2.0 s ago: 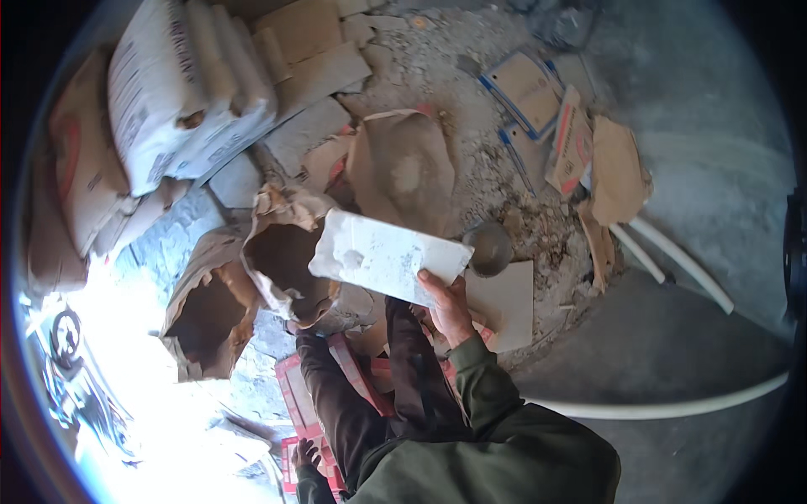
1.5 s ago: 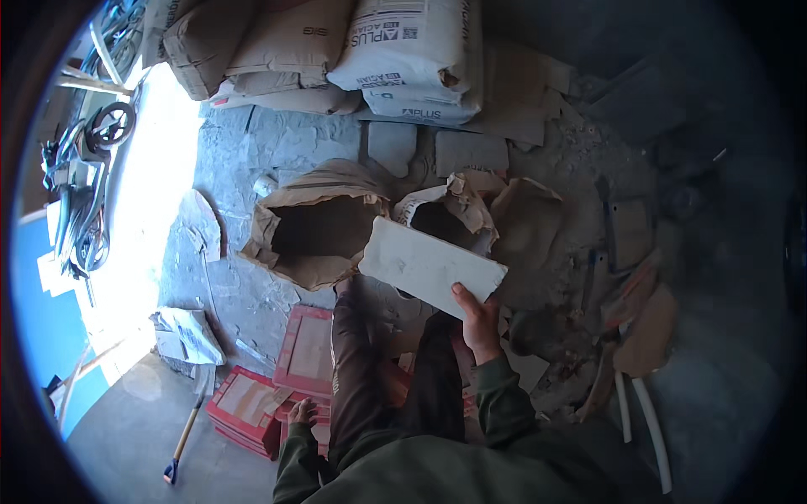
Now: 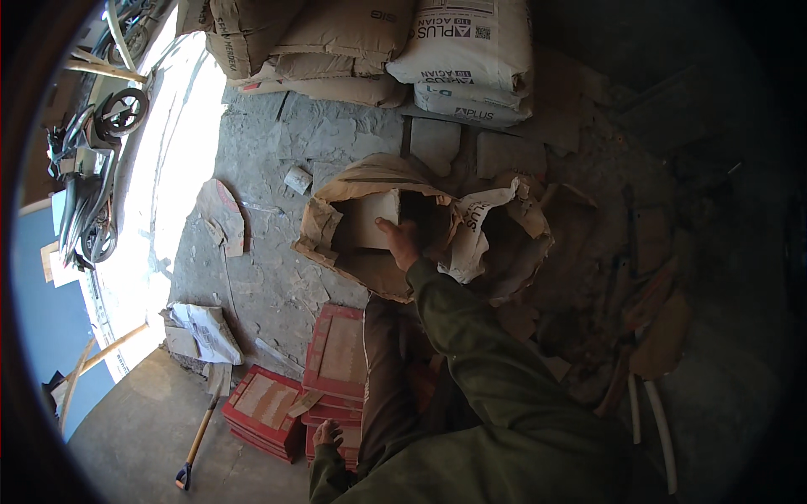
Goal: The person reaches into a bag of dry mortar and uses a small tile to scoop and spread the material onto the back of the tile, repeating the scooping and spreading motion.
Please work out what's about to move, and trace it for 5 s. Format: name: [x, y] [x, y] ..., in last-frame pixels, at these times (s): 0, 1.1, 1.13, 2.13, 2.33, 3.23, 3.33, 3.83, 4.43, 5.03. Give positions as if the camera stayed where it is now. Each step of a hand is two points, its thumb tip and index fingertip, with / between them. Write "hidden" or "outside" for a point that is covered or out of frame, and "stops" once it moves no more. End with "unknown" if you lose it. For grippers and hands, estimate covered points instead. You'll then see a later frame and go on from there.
white tile piece: [376, 219] [522, 270] [532, 274] [582, 278] [600, 296] [468, 221] [468, 224] [471, 234] [520, 257] [577, 289]
left hand: [325, 419]/[331, 419] [327, 400]/[328, 397] [329, 399]/[330, 396] [365, 398]/[360, 399] [357, 393]/[354, 394] [317, 427]/[320, 427] [315, 426]/[318, 427] [316, 416]/[319, 416] [334, 395]/[334, 393] [352, 388]/[346, 387]
right hand: [379, 220]/[384, 232] [542, 283]/[534, 268] [554, 289]/[546, 275] [592, 292]/[587, 296] [608, 311]/[603, 307] [464, 236]/[471, 237] [460, 237]/[466, 239] [474, 238]/[473, 240] [536, 264]/[530, 258] [586, 303]/[583, 298]

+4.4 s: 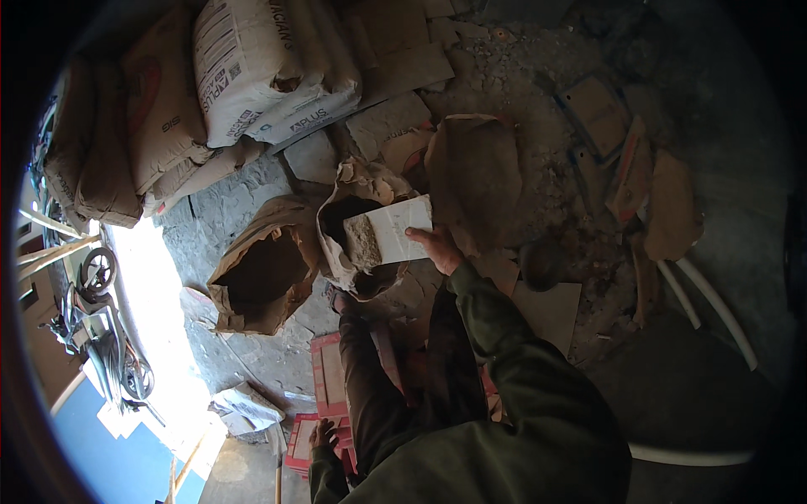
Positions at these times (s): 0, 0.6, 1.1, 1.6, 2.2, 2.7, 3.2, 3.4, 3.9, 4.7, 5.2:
white tile piece: [390, 234] [504, 221] [512, 193] [430, 226] [269, 246] [266, 272] [256, 272] [259, 281] [379, 271] [511, 202] [513, 204]
left hand: [319, 422]/[324, 419] [325, 412]/[327, 412] [331, 423]/[333, 424] [336, 410]/[342, 411] [330, 438]/[338, 435] [310, 425]/[319, 423] [279, 417]/[287, 414] [275, 414]/[283, 411] [304, 402]/[309, 399] [438, 236]/[425, 224] [426, 184]/[407, 178]
right hand: [408, 233]/[406, 227] [522, 231]/[520, 225] [513, 197]/[512, 203] [469, 241]/[470, 224] [272, 256]/[283, 251] [268, 272]/[283, 277] [263, 268]/[266, 260] [272, 273]/[274, 262] [414, 274]/[405, 258] [516, 206]/[511, 211] [519, 208]/[517, 207]

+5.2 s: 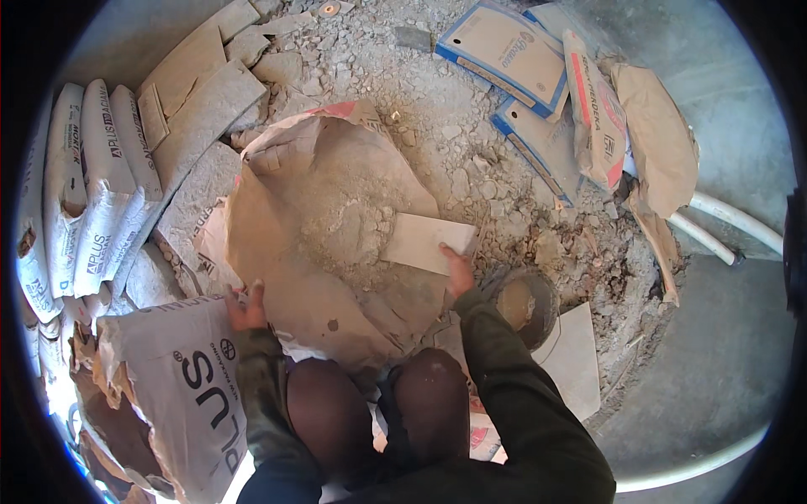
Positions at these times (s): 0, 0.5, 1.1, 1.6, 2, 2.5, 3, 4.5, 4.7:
white tile piece: [427, 243] [390, 230] [388, 230] [406, 237] [441, 233] [482, 241] [451, 217] [457, 217] [472, 217]
left hand: [258, 283]/[236, 283] [257, 260]/[255, 260] [245, 255]/[226, 247] [394, 307]/[377, 297] [438, 296]/[437, 282] [440, 266]/[436, 257] [407, 281]/[407, 275] [391, 337]/[388, 324] [383, 323]/[382, 314]
right hand: [441, 246]/[438, 244] [403, 239]/[400, 243] [408, 239]/[407, 245] [420, 242]/[417, 240] [452, 248]/[454, 244] [485, 255]/[482, 254] [465, 228]/[461, 224] [478, 234]/[473, 225] [492, 232]/[485, 223]

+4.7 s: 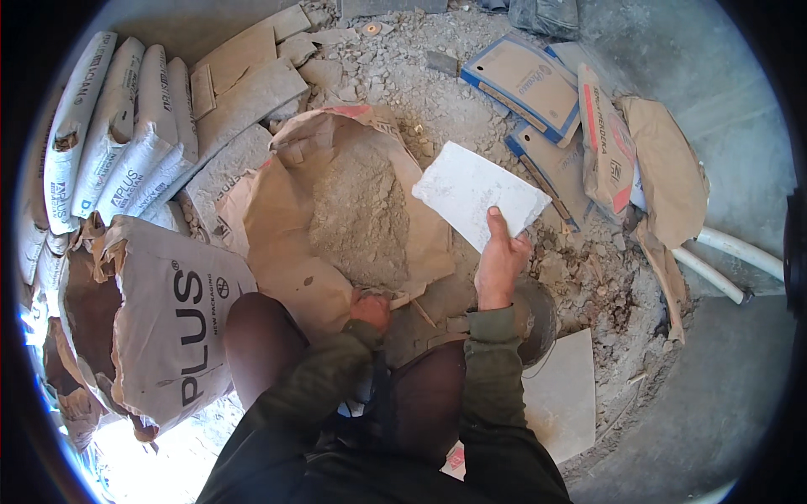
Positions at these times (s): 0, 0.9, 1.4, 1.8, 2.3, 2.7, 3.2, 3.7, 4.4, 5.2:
white tile piece: [479, 197] [490, 193] [507, 215] [485, 225] [482, 230] [484, 231] [421, 242] [442, 250] [537, 356] [536, 334]
torn brown paper sack with red print: [345, 220] [357, 230] [384, 244] [378, 240] [388, 247] [376, 241] [385, 243] [387, 258] [376, 248] [377, 255]
left hand: [385, 311]/[386, 303] [435, 299]/[436, 279] [379, 189]/[348, 164] [316, 164]/[299, 166] [326, 163]/[316, 163] [289, 165]/[283, 163] [331, 159]/[327, 129] [335, 162]/[345, 132] [322, 128]/[322, 119] [305, 130]/[306, 119]
right hand: [496, 210]/[492, 206] [512, 213]/[508, 209] [521, 227]/[524, 223] [500, 229]/[498, 233] [495, 229]/[494, 234] [499, 234]/[500, 235] [426, 240]/[423, 239] [466, 267]/[461, 260] [549, 379]/[551, 374] [544, 356]/[543, 352]

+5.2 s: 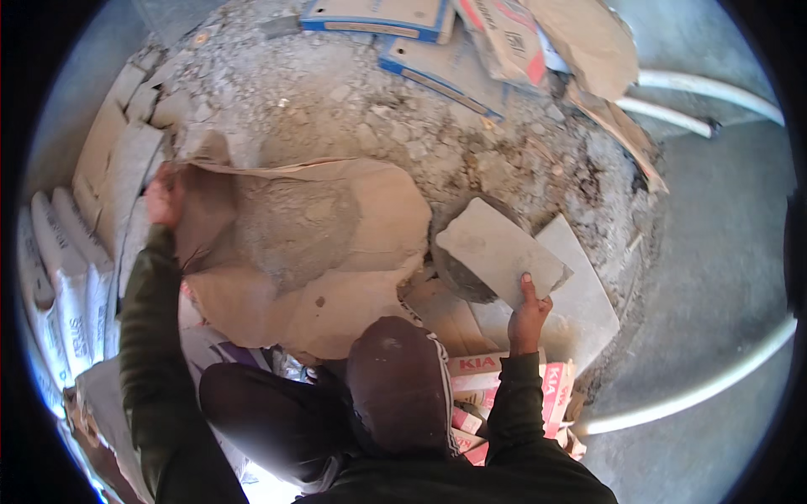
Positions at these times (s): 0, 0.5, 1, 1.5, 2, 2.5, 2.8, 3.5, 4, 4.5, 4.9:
white tile piece: [502, 255] [369, 223] [361, 224] [420, 235] [519, 283] [520, 277] [494, 270] [368, 226] [345, 229] [397, 232] [513, 261]
torn brown paper sack with red print: [300, 252] [300, 257] [298, 250] [298, 242] [304, 247] [295, 258] [289, 256] [284, 251] [286, 243] [292, 239] [297, 238]
left hand: [172, 178]/[169, 167] [182, 197]/[181, 192] [208, 194]/[196, 179] [274, 166]/[273, 138] [275, 166]/[274, 163] [253, 180]/[254, 176] [264, 186]/[262, 180] [241, 178]/[232, 151] [184, 219]/[176, 218] [190, 215]/[185, 218] [194, 211]/[186, 212]
right hand: [521, 275]/[518, 270] [373, 222]/[372, 223] [367, 220]/[364, 219] [462, 251]/[455, 242] [541, 300]/[541, 293] [533, 292]/[536, 289] [521, 292]/[527, 285] [380, 225]/[379, 223] [352, 225]/[349, 222] [437, 243]/[429, 234] [540, 279]/[536, 269]

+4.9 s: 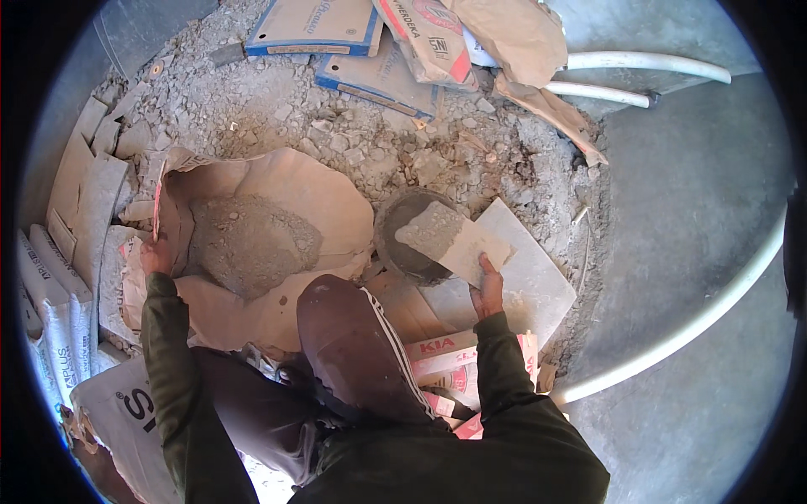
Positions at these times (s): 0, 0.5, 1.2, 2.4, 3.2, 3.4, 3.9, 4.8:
white tile piece: [454, 243] [440, 244] [457, 233] [293, 237] [459, 249] [463, 262] [473, 245] [301, 225]
torn brown paper sack with red print: [258, 248] [258, 245] [261, 251] [239, 252] [253, 247] [256, 247] [258, 245] [238, 247]
left hand: [165, 232]/[157, 234] [163, 229]/[157, 234] [162, 231]/[155, 229] [155, 228]/[157, 221] [151, 217]/[151, 218] [150, 218]/[148, 220] [150, 219]/[148, 218] [166, 221]/[169, 207]
right hand: [482, 255]/[478, 248] [467, 254]/[466, 249] [473, 248]/[472, 243] [312, 232]/[309, 230] [489, 263]/[486, 254] [487, 271]/[487, 264] [483, 255]/[484, 253] [307, 218]/[309, 217]

